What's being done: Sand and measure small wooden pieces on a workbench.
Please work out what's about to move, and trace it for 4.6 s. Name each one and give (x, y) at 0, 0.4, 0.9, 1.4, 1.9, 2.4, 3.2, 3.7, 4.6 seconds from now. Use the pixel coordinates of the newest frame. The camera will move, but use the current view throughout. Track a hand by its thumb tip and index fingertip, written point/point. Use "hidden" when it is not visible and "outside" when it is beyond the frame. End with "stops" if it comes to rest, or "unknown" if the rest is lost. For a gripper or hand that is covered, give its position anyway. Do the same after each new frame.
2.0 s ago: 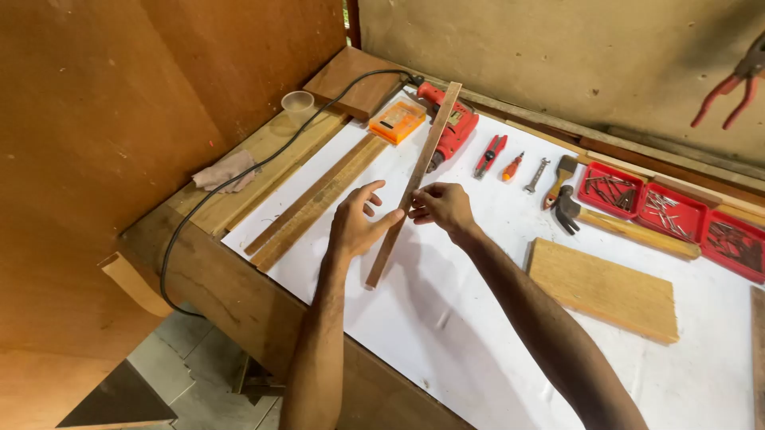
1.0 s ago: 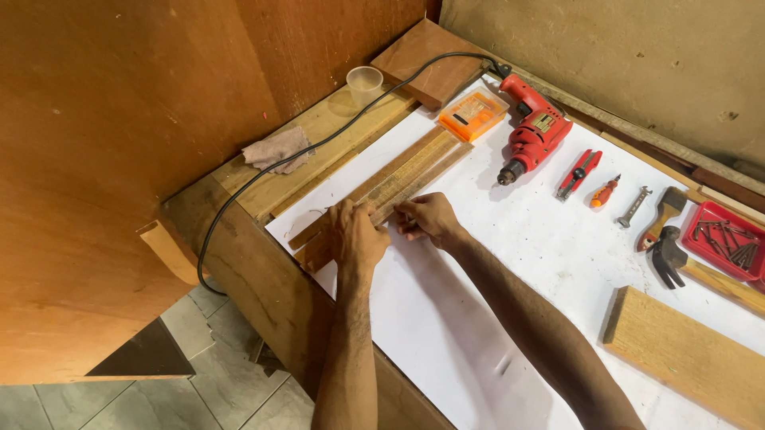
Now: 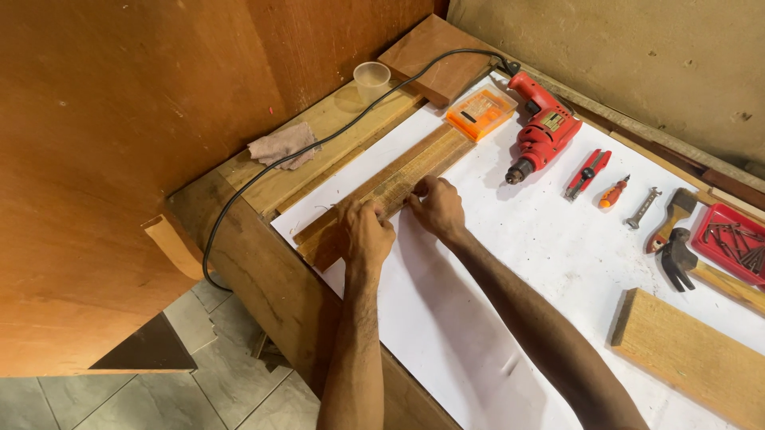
left hand: (385, 226)/(379, 217) (391, 220)/(374, 205) (392, 218)/(375, 201) (415, 217)/(407, 204) (573, 304)/(578, 290) outside outside outside outside
right hand: (410, 198)/(417, 192) (408, 197)/(415, 193) (408, 197)/(415, 192) (429, 206)/(436, 192) (594, 297)/(602, 277) outside outside outside outside

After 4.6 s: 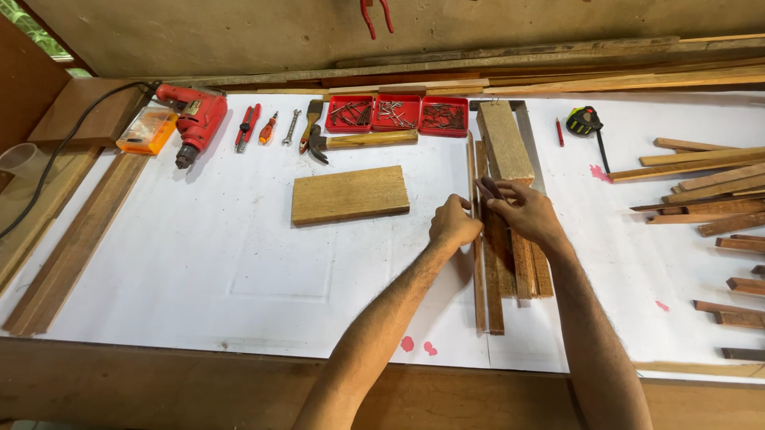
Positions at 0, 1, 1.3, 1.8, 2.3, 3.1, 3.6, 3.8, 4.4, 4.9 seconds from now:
thin wooden strip: (476, 232) (290, 183) (296, 193) (359, 211) (368, 216) (363, 225) (365, 226) (368, 229) (365, 231) (372, 229)
folded sandpaper: (491, 193) (392, 192) (404, 195) (442, 194) (420, 196) (444, 180) (441, 193) (459, 187) (447, 199) (467, 184)
left hand: (478, 228)/(465, 209) (276, 192)/(273, 180) (282, 199)/(280, 194) (333, 219)/(344, 202) (360, 209)/(361, 202) (377, 207)/(369, 207) (378, 214)/(378, 202) (382, 213)/(380, 205) stops
right hand: (491, 202)/(493, 187) (377, 180)/(377, 193) (383, 185)/(385, 191) (418, 194)/(425, 179) (396, 215)/(390, 201) (414, 179)/(420, 173) (409, 192)/(413, 184) (428, 183)/(435, 178) (418, 197)/(422, 192) (437, 176)/(444, 173)

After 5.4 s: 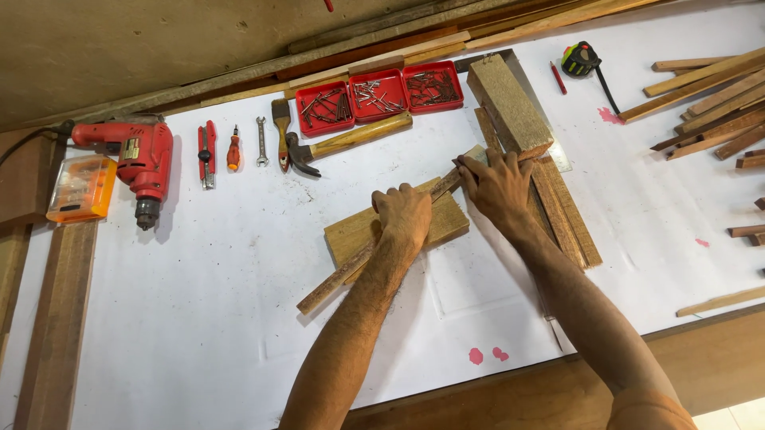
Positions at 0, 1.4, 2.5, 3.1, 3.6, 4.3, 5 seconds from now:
thin wooden strip: (390, 232) (387, 233) (391, 236) (390, 225) (374, 220) (355, 225) (368, 225)
folded sandpaper: (475, 160) (458, 177) (472, 154) (516, 143) (460, 201) (402, 202) (449, 206)
left hand: (419, 227)/(409, 217) (414, 226)/(409, 216) (416, 222)/(422, 195) (408, 230)/(407, 198) (379, 228)/(389, 212) (372, 229)/(377, 226) (377, 230)/(385, 226)
right hand: (462, 172)/(464, 162) (447, 199)/(443, 184) (462, 167)/(462, 155) (507, 149)/(502, 139) (461, 227)/(449, 216) (404, 230)/(393, 217) (456, 232)/(443, 221)

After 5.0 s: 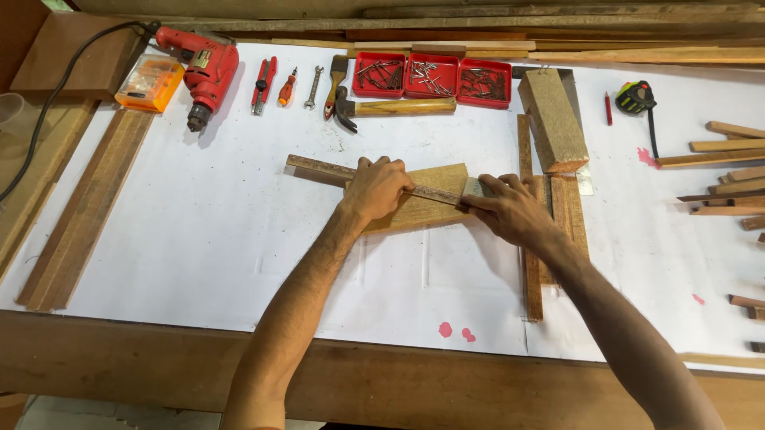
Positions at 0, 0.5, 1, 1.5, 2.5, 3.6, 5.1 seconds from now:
thin wooden strip: (394, 186) (390, 186) (372, 195) (365, 192) (368, 194) (369, 195) (374, 197)
folded sandpaper: (475, 191) (503, 185) (420, 190) (395, 188) (397, 188) (421, 185) (446, 201)
left hand: (402, 194)/(410, 192) (383, 194)/(391, 182) (376, 205)/(382, 195) (371, 198)/(373, 192) stops
right hand: (473, 216)/(464, 204) (504, 208)/(495, 192) (421, 211)/(410, 200) (401, 217)/(388, 203) (397, 219)/(388, 207) (428, 208)/(411, 202) (452, 222)/(437, 215)

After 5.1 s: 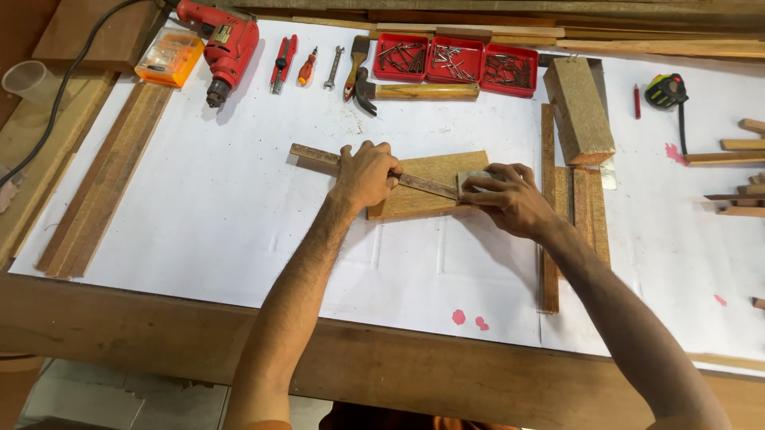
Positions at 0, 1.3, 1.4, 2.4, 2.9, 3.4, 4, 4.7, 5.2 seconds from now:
thin wooden strip: (398, 178) (390, 163) (383, 169) (398, 142) (400, 136) (399, 141) (399, 137) stops
folded sandpaper: (472, 185) (469, 183) (453, 181) (431, 129) (388, 147) (442, 121) (396, 130) (411, 117) (399, 120)
left hand: (396, 184)/(397, 179) (398, 158)/(396, 157) (393, 168)/(392, 174) (348, 178)/(342, 168) (356, 167)/(348, 163) (361, 170)/(366, 167) (379, 186)/(371, 172) (393, 174)/(372, 149) (385, 182)/(372, 155)
right hand: (476, 207)/(462, 199) (461, 190)/(472, 171) (449, 200)/(458, 187) (423, 141)/(425, 127) (382, 162)/(380, 153) (431, 135)/(434, 122) (384, 156)/(384, 137) (412, 145)/(402, 134) (403, 149)/(392, 141)

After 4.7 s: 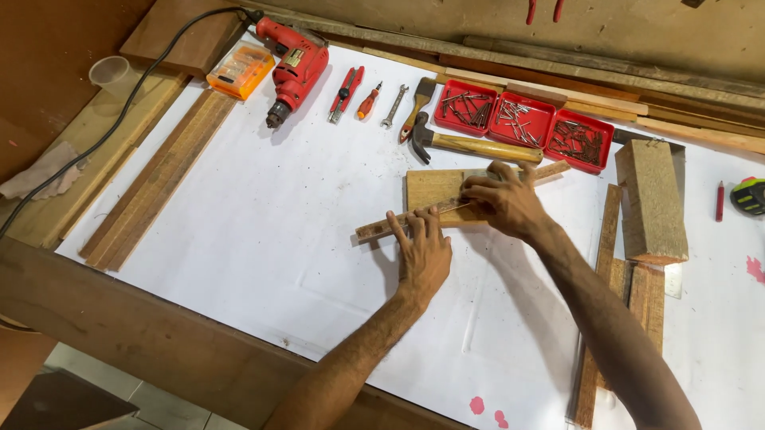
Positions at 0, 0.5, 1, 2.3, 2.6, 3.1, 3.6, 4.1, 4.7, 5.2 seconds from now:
thin wooden strip: (463, 201) (463, 201) (466, 203) (415, 203) (413, 201) (414, 195) (412, 202) (371, 180) (372, 160) (304, 158)
folded sandpaper: (477, 183) (463, 183) (460, 192) (455, 192) (480, 186) (513, 181) (473, 179) (493, 174) (491, 194) (491, 194)
left hand: (446, 238)/(429, 208) (435, 244)/(428, 213) (440, 239)/(430, 240) (450, 227)/(438, 206) (453, 224)/(439, 198) (471, 236)/(451, 191) (455, 230)/(441, 193) (352, 205)/(345, 188) (335, 191)/(328, 170) (277, 188)/(266, 169)
right hand: (471, 211)/(463, 198) (461, 213)/(451, 203) (450, 219)/(446, 205) (442, 206)/(443, 189) (466, 195)/(469, 181) (497, 197)/(502, 179) (467, 204)/(461, 188) (487, 188)/(498, 180) (422, 144)/(421, 140) (351, 141)/(351, 147)

